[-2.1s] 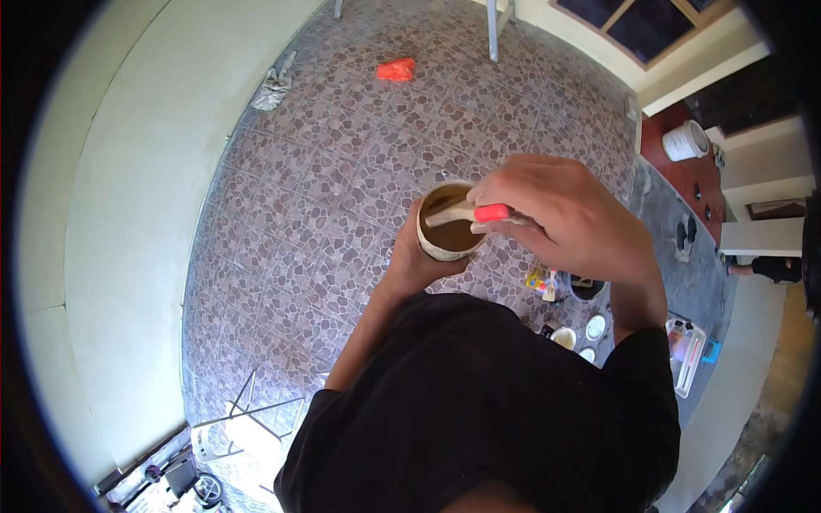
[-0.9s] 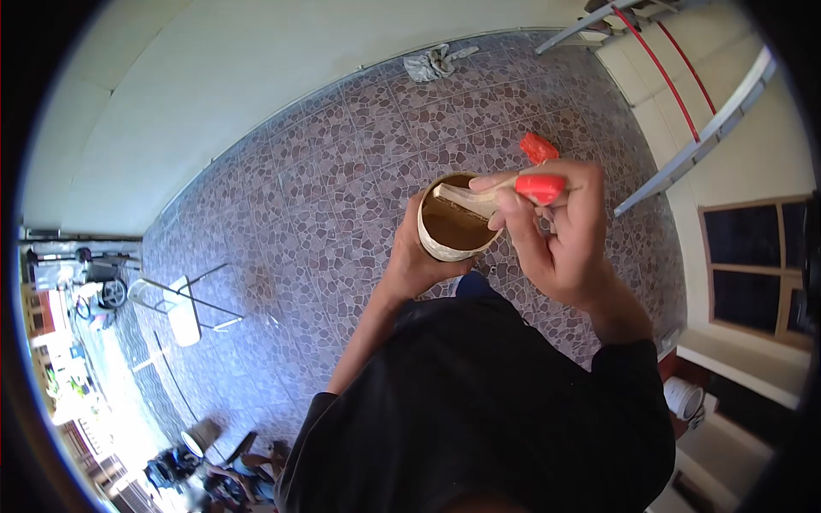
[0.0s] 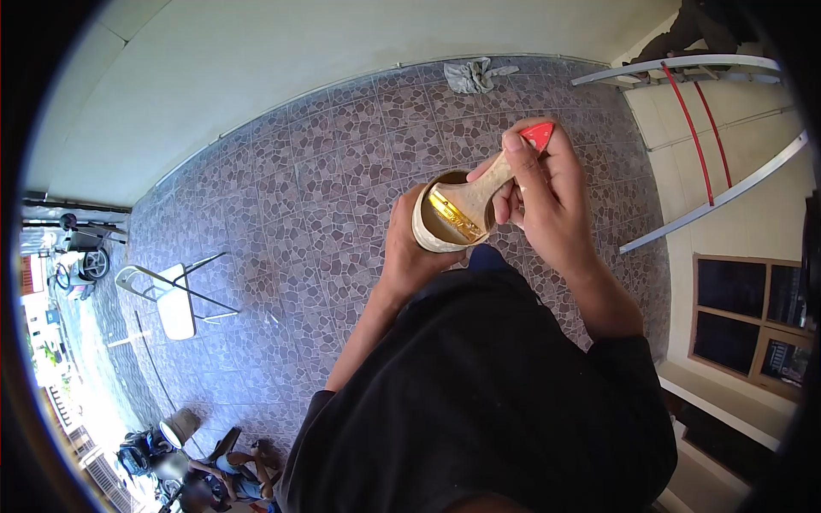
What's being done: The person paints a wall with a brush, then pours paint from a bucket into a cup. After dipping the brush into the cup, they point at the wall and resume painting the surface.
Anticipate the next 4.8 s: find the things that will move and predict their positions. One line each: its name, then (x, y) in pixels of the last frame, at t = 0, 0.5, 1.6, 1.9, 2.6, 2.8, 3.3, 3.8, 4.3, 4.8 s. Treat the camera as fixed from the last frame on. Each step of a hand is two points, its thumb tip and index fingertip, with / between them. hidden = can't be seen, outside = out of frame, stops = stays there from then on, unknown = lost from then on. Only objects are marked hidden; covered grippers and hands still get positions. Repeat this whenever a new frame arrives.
white paint cup: (453, 212) (424, 152) (337, 27) (307, 27) outside outside outside outside outside outside
wooden paintbrush with red tip: (480, 194) (428, 100) outside outside outside outside outside outside outside outside
left hand: (465, 251)/(435, 187) (434, 193)/(402, 133) (359, 32)/(329, 13) (321, 38)/(296, 16) outside outside outside outside outside outside
right hand: (518, 139)/(505, 140) (452, 48)/(446, 61) outside outside outside outside outside outside outside outside

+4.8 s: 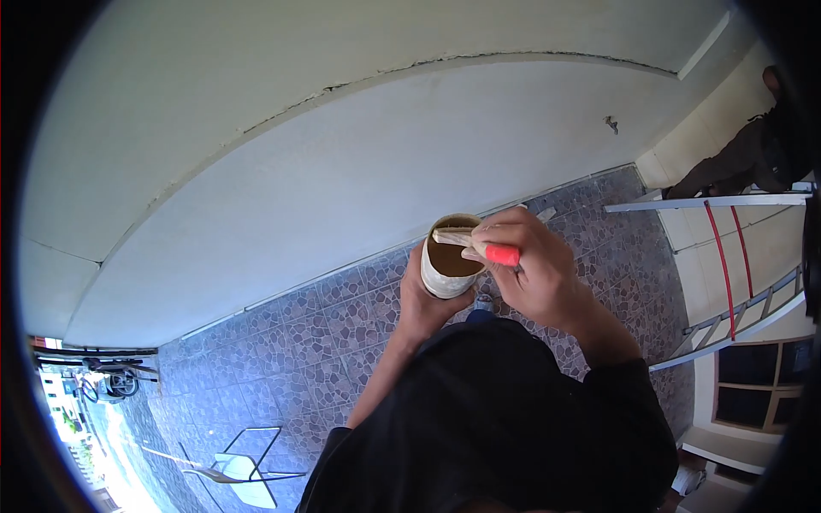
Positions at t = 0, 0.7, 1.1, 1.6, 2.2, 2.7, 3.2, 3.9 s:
white paint cup: (453, 256) (510, 237) (530, 240) (527, 237) (463, 233) (440, 215) (450, 199) (441, 205)
wooden paintbrush with red tip: (473, 242) (553, 207) (574, 193) (555, 194) (467, 215) (440, 204) (447, 188) (434, 192)
left hand: (476, 288)/(440, 238) (531, 259)/(498, 217) (540, 264)/(514, 221) (539, 258)/(516, 216) (484, 255)/(459, 215) (472, 231)/(447, 191) (481, 213)/(455, 174) (476, 220)/(446, 180)
right hand: (474, 255)/(479, 236) (553, 219)/(561, 203) (570, 196)/(580, 189) (552, 197)/(564, 192) (538, 158)/(529, 152) (456, 177)/(483, 174) (456, 165)/(482, 166) (464, 156)/(494, 149)

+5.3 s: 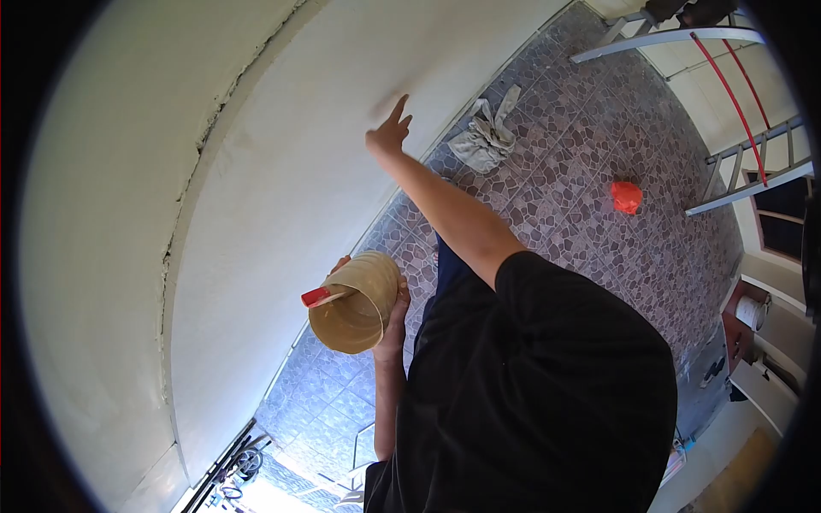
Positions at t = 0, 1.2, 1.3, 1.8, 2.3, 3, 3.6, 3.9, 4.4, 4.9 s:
white paint cup: (354, 303) (351, 321) (351, 321) (344, 321) (347, 323) (346, 317) (357, 306) (379, 307) (440, 284) (494, 304)
wooden paintbrush with red tip: (331, 296) (332, 307) (330, 307) (323, 307) (329, 308) (327, 299) (342, 284) (363, 284) (418, 262) (472, 286)
left hand: (402, 280)/(336, 266) (401, 303)/(341, 289) (399, 304)/(340, 291) (395, 305)/(340, 292) (394, 308)/(353, 296) (396, 304)/(357, 291) (409, 308)/(361, 287) (431, 310)/(377, 288) (496, 274)/(454, 262) (541, 285)/(503, 279)
right hand: (372, 134)/(405, 95) (355, 77)/(384, 15) (344, 71)/(375, 6) (330, 89)/(332, 17) (360, 42)/outside (352, 90)/(319, 32) (368, 170)/(376, 158) (436, 100)/(408, 120) (667, 77)/(564, 102) (654, 77)/(575, 116)

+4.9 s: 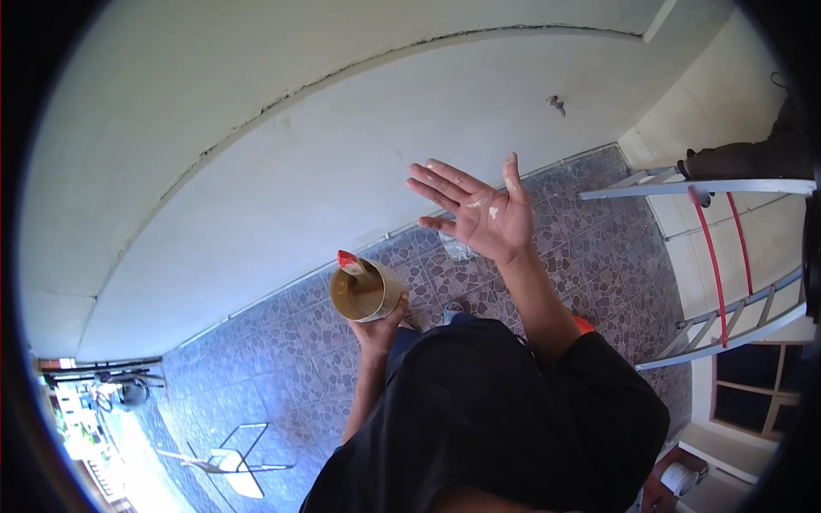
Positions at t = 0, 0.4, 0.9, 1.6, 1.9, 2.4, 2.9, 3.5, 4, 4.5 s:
white paint cup: (364, 291) (374, 316) (393, 329) (402, 349) (411, 300) (435, 220) (418, 207) (430, 203) (437, 200) (441, 212)
wooden paintbrush with red tip: (355, 269) (360, 297) (384, 307) (394, 327) (402, 277) (427, 202) (405, 194) (418, 188) (430, 181) (441, 189)
left hand: (404, 298)/(379, 279) (411, 318)/(385, 303) (431, 339)/(399, 317) (440, 359)/(407, 336) (448, 309)/(421, 290) (474, 222)/(444, 201) (456, 206)/(412, 183) (467, 201)/(427, 181) (471, 203)/(454, 192) (476, 226)/(441, 198)
right hand: (513, 156)/(428, 163) (496, 165)/(432, 157) (542, 213)/(488, 195) (578, 215)/(530, 185) (582, 155)/(534, 123) (521, 59)/(531, 57) (502, 38)/(523, 46) (527, 44)/(540, 53) (551, 82)/(508, 72) (521, 97)/(480, 95)

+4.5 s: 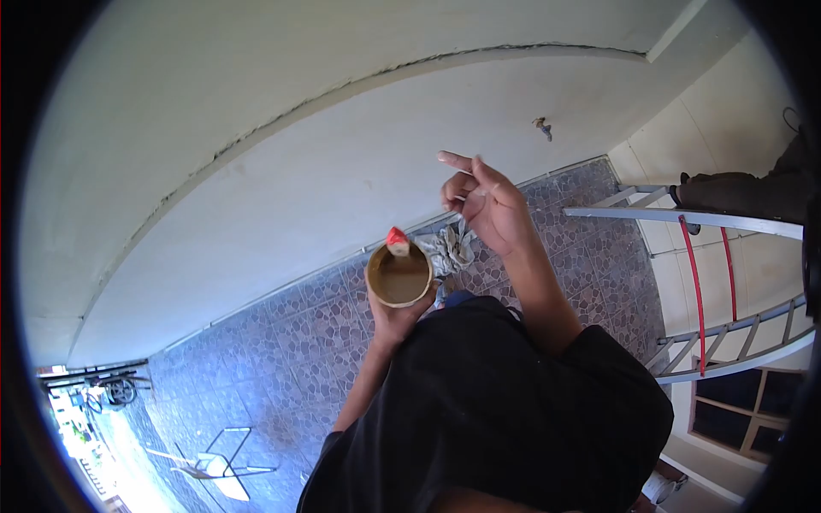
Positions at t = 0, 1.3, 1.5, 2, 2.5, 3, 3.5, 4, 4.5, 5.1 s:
white paint cup: (399, 274) (384, 262) (380, 260) (379, 278) (379, 307) (379, 316) (382, 317) (377, 320) (364, 297) (359, 284)
wooden paintbrush with red tip: (399, 249) (361, 281) (356, 280) (338, 287) (343, 312) (359, 312) (354, 312) (348, 314) (338, 298) (340, 289)
left hand: (434, 291)/(400, 258) (402, 297)/(364, 245) (400, 296)/(359, 244) (399, 305)/(355, 255) (398, 316)/(356, 273) (398, 314)/(350, 280) (401, 318)/(341, 282) (386, 311)/(347, 290) (384, 306)/(331, 276) (391, 300)/(336, 266)
right hand: (490, 160)/(441, 155) (390, 294)/(370, 283) (388, 293)/(363, 284) (344, 289)/(350, 276) (345, 295)/(357, 282) (365, 297)/(372, 285) (364, 299)/(371, 279) (351, 284)/(361, 281) (334, 285)/(346, 277) (341, 259)/(351, 257)

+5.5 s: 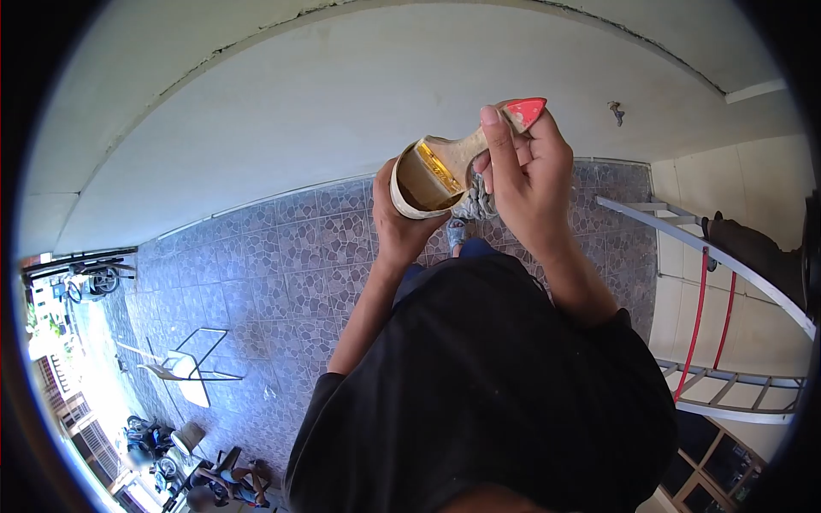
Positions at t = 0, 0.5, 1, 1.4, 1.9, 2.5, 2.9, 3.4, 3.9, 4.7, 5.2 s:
white paint cup: (427, 180) (413, 183) (405, 188) (426, 184) (472, 173) (500, 143) (515, 134) (515, 148) (493, 168) (556, 127) (578, 108)
wooden paintbrush with red tip: (462, 153) (443, 163) (436, 173) (479, 167) (535, 164) (561, 123) (588, 107) (579, 126) (556, 154) (624, 93) (645, 69)
left hand: (452, 207)/(405, 158) (438, 209)/(386, 165) (432, 211)/(378, 173) (449, 210)/(405, 164) (490, 202)/(459, 151) (521, 172)/(494, 121) (529, 164)/(503, 112) (516, 180)/(499, 126) (500, 201)/(482, 143) (567, 152)/(539, 105) (589, 134)/(563, 87)
right hand: (487, 116)/(489, 125) (465, 118)/(463, 132) (445, 140)/(449, 155) (491, 139)/(489, 156) (547, 144)/(545, 153) (558, 127)/(571, 128) (584, 106)/(591, 105) (576, 126)/(585, 123) (564, 144)/(572, 138) (625, 88)/(627, 85) (653, 61)/(652, 59)

